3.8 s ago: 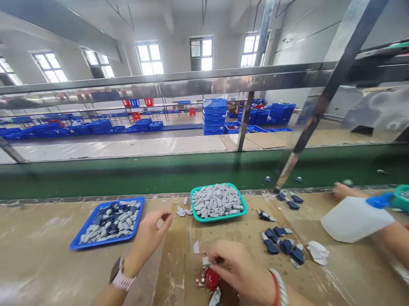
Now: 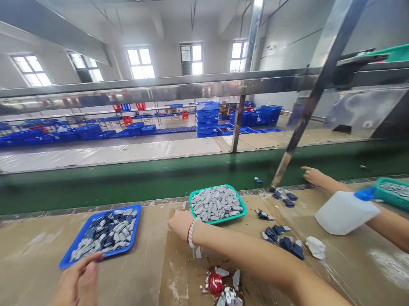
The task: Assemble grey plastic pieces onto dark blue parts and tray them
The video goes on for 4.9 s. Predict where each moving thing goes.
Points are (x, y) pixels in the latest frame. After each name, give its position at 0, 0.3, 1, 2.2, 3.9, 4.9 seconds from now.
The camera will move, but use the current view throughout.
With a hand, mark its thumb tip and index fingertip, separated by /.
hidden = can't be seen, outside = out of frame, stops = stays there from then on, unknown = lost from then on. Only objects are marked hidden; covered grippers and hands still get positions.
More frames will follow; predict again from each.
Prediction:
dark blue plastic part: (258, 180) (258, 180) (246, 164) outside hidden hidden
grey plastic piece: hidden hidden (293, 280) outside hidden hidden
grey plastic piece: hidden hidden hidden hidden (206, 273) outside

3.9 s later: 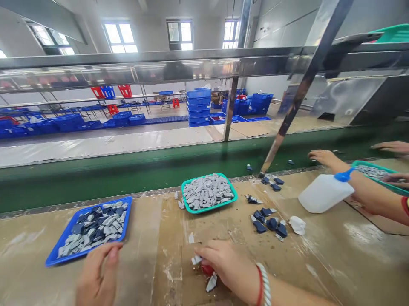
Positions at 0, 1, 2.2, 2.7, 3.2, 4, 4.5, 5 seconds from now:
dark blue plastic part: hidden (221, 232) outside hidden hidden hidden hidden hidden
grey plastic piece: (197, 259) (234, 284) outside hidden hidden hidden hidden hidden
dark blue plastic part: (249, 168) (249, 168) (249, 168) (249, 168) (249, 168) (201, 168) (150, 282) outside
grey plastic piece: hidden hidden hidden hidden hidden (251, 208) (246, 258) (231, 288)
left hand: (129, 242)/(133, 238) (225, 238)/(229, 232) outside unknown
right hand: (201, 262)/(194, 257) (241, 290)/(235, 296) outside (169, 219)/(170, 214) (168, 212)/(171, 212) (256, 210)/(245, 204) (248, 260)/(239, 255) (243, 297)/(234, 296)

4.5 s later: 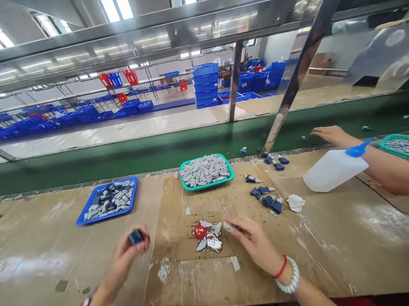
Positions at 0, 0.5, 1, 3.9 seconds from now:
dark blue plastic part: (135, 237) (157, 298) (192, 263) hidden
grey plastic piece: (228, 227) (215, 250) (219, 247) hidden
dark blue plastic part: (243, 150) (243, 150) (243, 150) (174, 150)
left hand: (146, 240)/(146, 235) (170, 299)/(170, 297) (204, 269)/(202, 259) (179, 152)/(178, 147)
right hand: (229, 228)/(224, 224) (224, 256)/(218, 255) (222, 254)/(218, 247) (248, 211)/(247, 211)

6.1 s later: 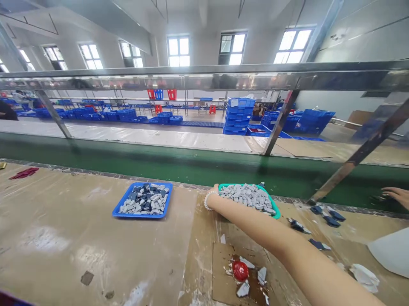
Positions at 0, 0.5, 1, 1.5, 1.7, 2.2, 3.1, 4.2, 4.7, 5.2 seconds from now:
dark blue plastic part: (262, 184) (262, 184) (248, 177) (233, 169) (214, 221) (226, 292) (255, 304) hidden hidden hidden
grey plastic piece: hidden hidden (303, 224) (335, 260) (298, 271) (264, 292) outside hidden hidden hidden
dark blue plastic part: hidden hidden hidden (290, 187) (290, 187) (290, 187) (290, 187) (290, 187) (237, 178) (228, 170)
grey plastic piece: hidden hidden hidden hidden hidden hidden hidden hidden (264, 191) (303, 235)

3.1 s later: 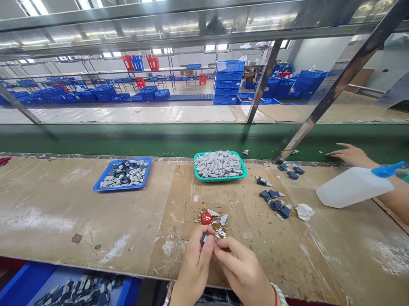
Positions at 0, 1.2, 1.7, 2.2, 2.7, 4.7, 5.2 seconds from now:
dark blue plastic part: (245, 153) (245, 153) (219, 144) (211, 136) (158, 226) hidden hidden
grey plastic piece: hidden hidden (226, 156) (249, 188) (219, 229) hidden hidden
left hand: (212, 236)/(218, 236) (136, 170)/(140, 167) (220, 147)/(220, 145) (214, 143)/(211, 141) (160, 228)/(160, 228) unknown
right hand: (216, 254)/(201, 253) (217, 171)/(214, 172) (222, 159)/(218, 157) (247, 191)/(244, 191) (225, 234)/(220, 234) (212, 168)/(215, 165) (232, 190)/(232, 189)

